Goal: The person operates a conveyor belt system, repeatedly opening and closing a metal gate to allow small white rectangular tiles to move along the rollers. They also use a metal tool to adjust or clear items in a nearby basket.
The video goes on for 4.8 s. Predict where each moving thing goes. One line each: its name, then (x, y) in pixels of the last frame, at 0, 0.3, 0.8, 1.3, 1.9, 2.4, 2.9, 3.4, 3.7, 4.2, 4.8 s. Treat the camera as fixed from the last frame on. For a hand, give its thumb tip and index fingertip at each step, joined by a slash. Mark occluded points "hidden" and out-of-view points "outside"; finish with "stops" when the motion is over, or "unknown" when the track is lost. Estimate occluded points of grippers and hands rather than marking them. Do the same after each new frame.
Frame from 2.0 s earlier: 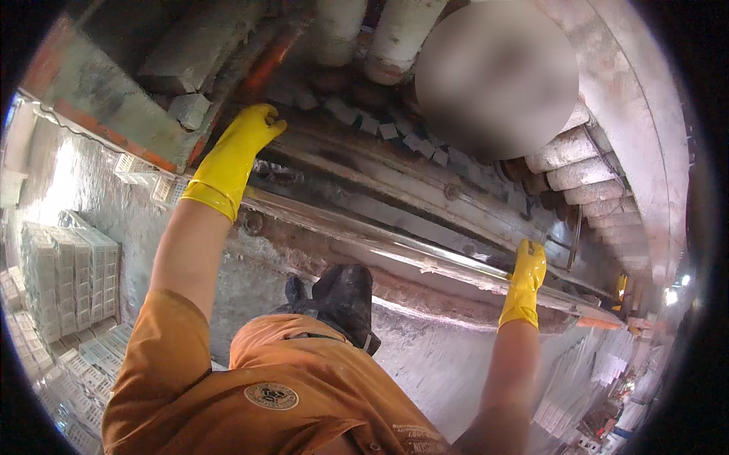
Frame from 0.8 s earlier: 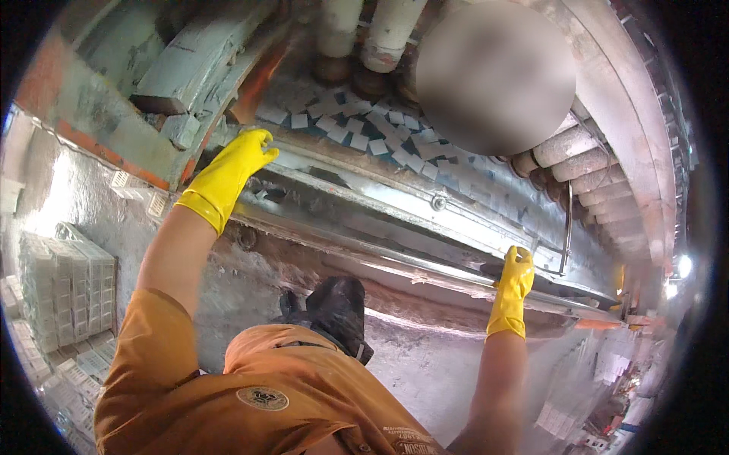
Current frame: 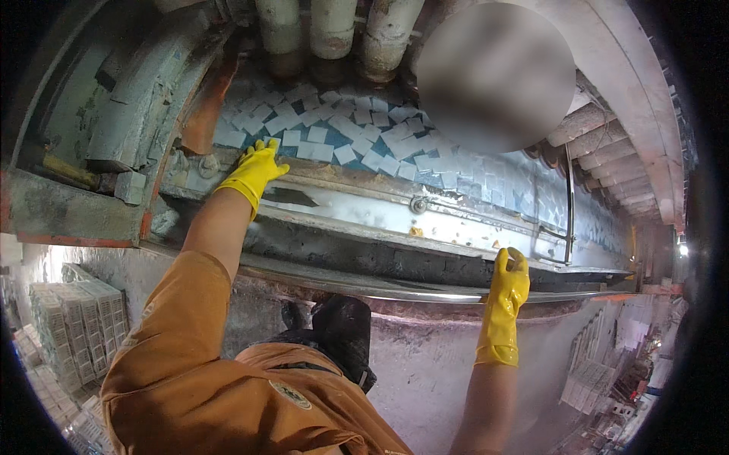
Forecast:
long metal gate rail: (387, 235) (381, 229) (369, 218) (379, 205) (356, 165) (352, 149) (354, 139) (356, 174) (348, 176) (348, 190) (346, 220)
left hand: (285, 169)/(271, 139) (268, 169)/(259, 141) (243, 141)/(239, 122) (263, 135)/(264, 117) (213, 139)/(214, 120) (219, 122)/(216, 107) (223, 113)/(220, 101) (213, 136)/(209, 124) (210, 144)/(207, 131) (208, 154)/(204, 141) (202, 181)/(198, 165)
right hand: (506, 248)/(509, 253) (506, 244)/(511, 248) (509, 233)/(515, 236) (511, 213)/(517, 218) (511, 189)/(517, 195) (512, 176)/(519, 181) (510, 169)/(518, 175) (513, 195)/(519, 200) (511, 196)/(517, 203) (510, 209)/(518, 212) (509, 237)/(515, 239)

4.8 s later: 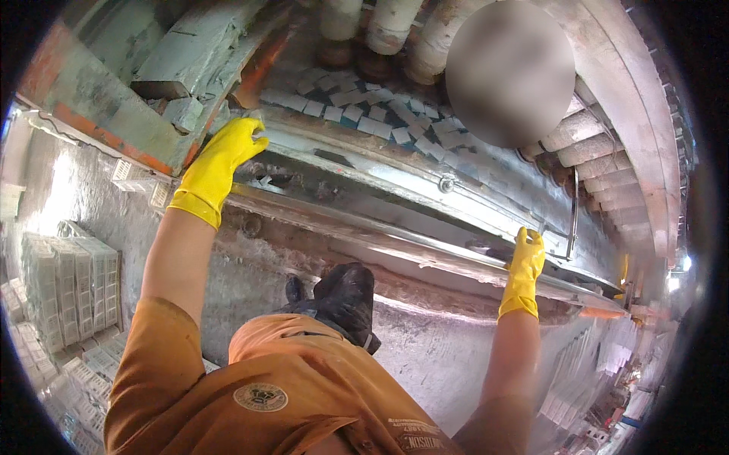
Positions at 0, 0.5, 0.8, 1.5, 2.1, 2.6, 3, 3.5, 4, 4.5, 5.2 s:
long metal gate rail: (396, 191) (407, 199) (409, 202) (408, 197) (400, 192) (403, 185) (408, 166) (412, 150) (411, 161) (411, 178) (409, 197)
left hand: (264, 140)/(259, 126) (265, 147)/(262, 133) (268, 148)/(265, 135) (268, 147)/(264, 132) (267, 142)/(261, 127) (259, 132)/(257, 118) (263, 118)/(261, 107) (272, 103)/(269, 92) (270, 112)/(268, 100) (265, 127)/(262, 114) (262, 144)/(258, 129)
right hand: (523, 226)/(526, 229) (519, 232)/(525, 237) (519, 232)/(524, 237) (520, 229)/(524, 234) (520, 226)/(525, 231) (520, 215)/(526, 222) (522, 200)/(528, 207) (523, 184)/(530, 191) (523, 193)/(530, 200) (523, 209)/(529, 215) (521, 227)/(527, 232)

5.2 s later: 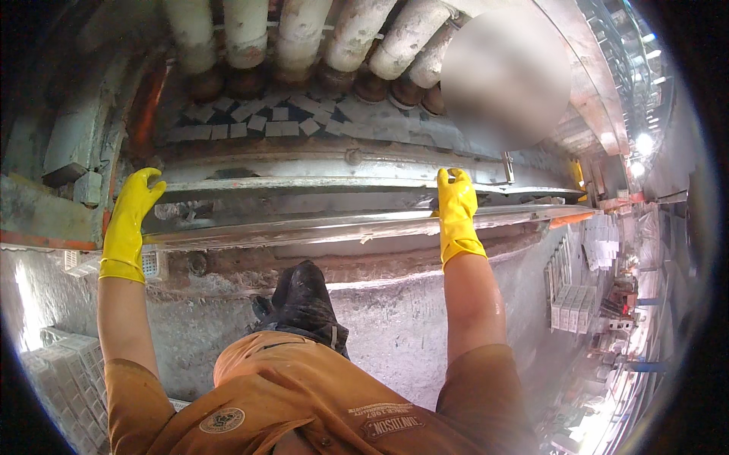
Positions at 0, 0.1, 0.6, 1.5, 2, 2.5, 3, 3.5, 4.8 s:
long metal gate rail: (310, 182) (309, 186) (309, 207) (305, 221) (294, 209) (294, 202) (288, 190) (286, 165) (281, 174)
left hand: (161, 185)/(154, 172) (160, 188)/(154, 175) (159, 206)/(152, 192) (160, 219)/(150, 203) (156, 210)/(147, 195) (156, 203)/(148, 189) (153, 191)/(146, 178) (151, 170)/(144, 158) (150, 177)/(143, 164)
right hand: (441, 170)/(451, 172) (442, 174)/(451, 176) (446, 190)/(455, 190) (447, 206)/(454, 205) (441, 192)/(449, 192) (440, 185)/(446, 186) (434, 170)/(442, 172) (432, 149)/(443, 152) (433, 157)/(442, 162)

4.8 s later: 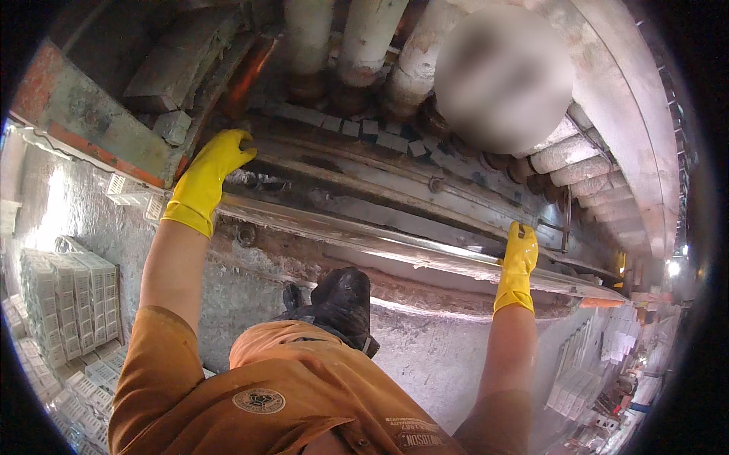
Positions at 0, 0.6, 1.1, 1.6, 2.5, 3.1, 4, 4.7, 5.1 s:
long metal gate rail: (390, 195) (392, 204) (390, 222) (387, 219) (383, 241) (385, 215) (390, 191) (393, 161) (393, 162)
left hand: (255, 150)/(249, 134) (253, 157)/(248, 140) (251, 169)/(246, 151) unknown
right hand: (517, 222)/(521, 226) (518, 230)/(523, 233) (527, 251)/(535, 257) (516, 268)/(521, 274) (518, 271)/(535, 274) (519, 251)/(531, 258) (525, 236)/(537, 240) (525, 212)/(538, 220) (524, 214)/(535, 221)

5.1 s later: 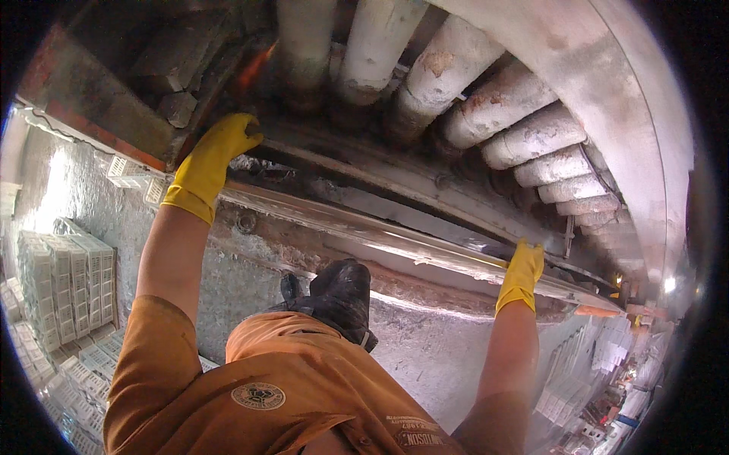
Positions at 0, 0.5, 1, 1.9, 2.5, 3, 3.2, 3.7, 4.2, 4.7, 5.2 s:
long metal gate rail: (396, 188) (413, 221) (432, 235) (541, 293) stops
left hand: (259, 138)/(254, 120) (254, 157)/(250, 139) (258, 167)/(256, 150) (403, 282)/(418, 251) (400, 270)/(411, 236) (395, 264)/(408, 231) (392, 264)/(407, 229) (402, 260)/(418, 224) (411, 259)/(428, 227) (424, 259)/(444, 234) (526, 278)/(549, 265)
right hand: (524, 237)/(533, 244) (519, 254)/(528, 262) (515, 255)/(526, 264) (541, 265)/(550, 271) (560, 273)/(563, 280) (562, 272)/(562, 277) (561, 271)/(562, 276) (536, 272)/(547, 268) (431, 363)/(436, 355) (364, 431)/(365, 428) (416, 429)/(419, 423)

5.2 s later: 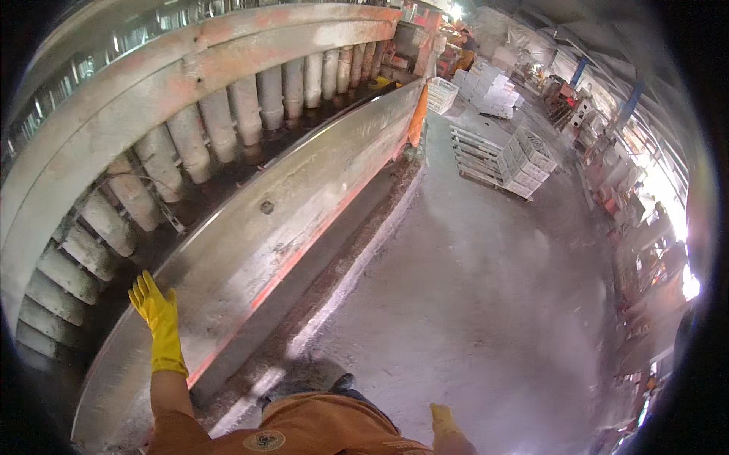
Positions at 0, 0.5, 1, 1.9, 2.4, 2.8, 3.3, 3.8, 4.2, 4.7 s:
left hand: (166, 291)/(142, 270) (238, 226)/(219, 200) (339, 151)/(332, 127) (348, 127)/(343, 111) (361, 125)/(360, 108) (419, 148)/(408, 147) (429, 90)/(421, 87) (383, 74)/(375, 70) (373, 81)/(363, 80) (380, 81)/(372, 80)
right hand: (431, 413)/(427, 406) (421, 352)/(420, 353) (473, 308)/(470, 314) (485, 180)/(482, 182) (480, 179)/(480, 184) (486, 153)/(486, 157) (479, 132)/(479, 135) (477, 127)/(478, 131) (445, 95)/(445, 97) (377, 47)/(373, 48)

